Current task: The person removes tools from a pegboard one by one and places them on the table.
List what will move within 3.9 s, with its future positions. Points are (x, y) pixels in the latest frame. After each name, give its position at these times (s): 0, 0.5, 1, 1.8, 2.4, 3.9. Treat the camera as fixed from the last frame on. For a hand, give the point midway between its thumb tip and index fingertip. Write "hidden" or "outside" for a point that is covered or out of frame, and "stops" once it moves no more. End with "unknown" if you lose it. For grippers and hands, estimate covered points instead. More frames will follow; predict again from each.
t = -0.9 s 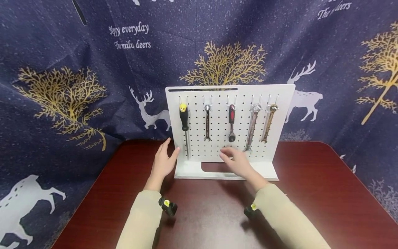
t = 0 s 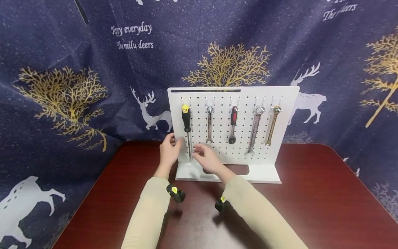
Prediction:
black and yellow screwdriver: (188, 133) (187, 136) (188, 139) (193, 144) (212, 151) (255, 171)
right hand: (192, 150) (184, 148) (187, 153) (191, 159) (210, 166) (254, 182)

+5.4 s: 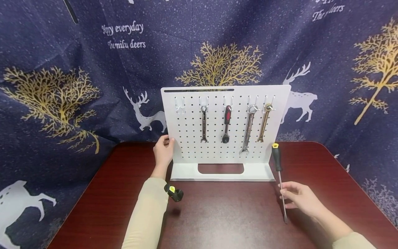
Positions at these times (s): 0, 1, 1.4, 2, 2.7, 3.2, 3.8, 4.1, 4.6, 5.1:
right hand: (280, 190) (284, 191) (285, 189) (285, 187) (283, 180) (272, 172) (249, 161) (237, 156) (222, 148) (211, 137)

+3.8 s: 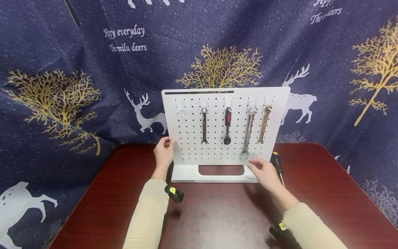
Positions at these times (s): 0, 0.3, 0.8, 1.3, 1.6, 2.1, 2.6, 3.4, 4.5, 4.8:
small silver combination wrench: (204, 126) (204, 126) (204, 126) (204, 126) (204, 126) (201, 126) (202, 130) (203, 135) (215, 138) (221, 142)
right hand: (249, 162) (238, 157) (222, 149) (211, 139) (207, 131) (201, 129) (199, 139) (199, 153) (212, 159) (219, 160)

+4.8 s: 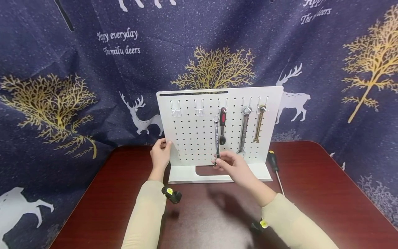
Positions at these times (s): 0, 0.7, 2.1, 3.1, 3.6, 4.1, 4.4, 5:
small silver combination wrench: (217, 142) (233, 148) (268, 159) (284, 163) (293, 170) (293, 174) (290, 175) (285, 177)
right hand: (214, 160) (231, 164) (267, 176) (282, 180) (293, 185) (297, 188) (297, 189) (293, 187)

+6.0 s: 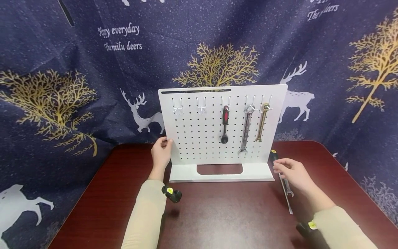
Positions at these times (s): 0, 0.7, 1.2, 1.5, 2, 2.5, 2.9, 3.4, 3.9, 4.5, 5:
red and black ratchet wrench: (225, 124) (225, 124) (225, 124) (225, 124) (222, 126) (224, 126) (225, 128) (226, 131) (227, 133) (236, 137) (253, 140)
right hand: (275, 164) (255, 154) (239, 145) (230, 136) (219, 137) (221, 142) (222, 145) (223, 149) (225, 152) (233, 156) (250, 158)

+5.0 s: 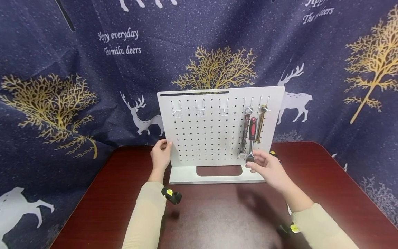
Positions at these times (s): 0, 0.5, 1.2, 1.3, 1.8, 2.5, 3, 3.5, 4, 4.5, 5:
red and black ratchet wrench: (252, 141) (264, 146) (280, 154) (282, 155) (292, 161) (298, 167) (294, 171) (292, 174) stops
right hand: (248, 159) (260, 164) (276, 170) (278, 172) (286, 177) (296, 182) (297, 184) (296, 187) (295, 185) (294, 182) (293, 178)

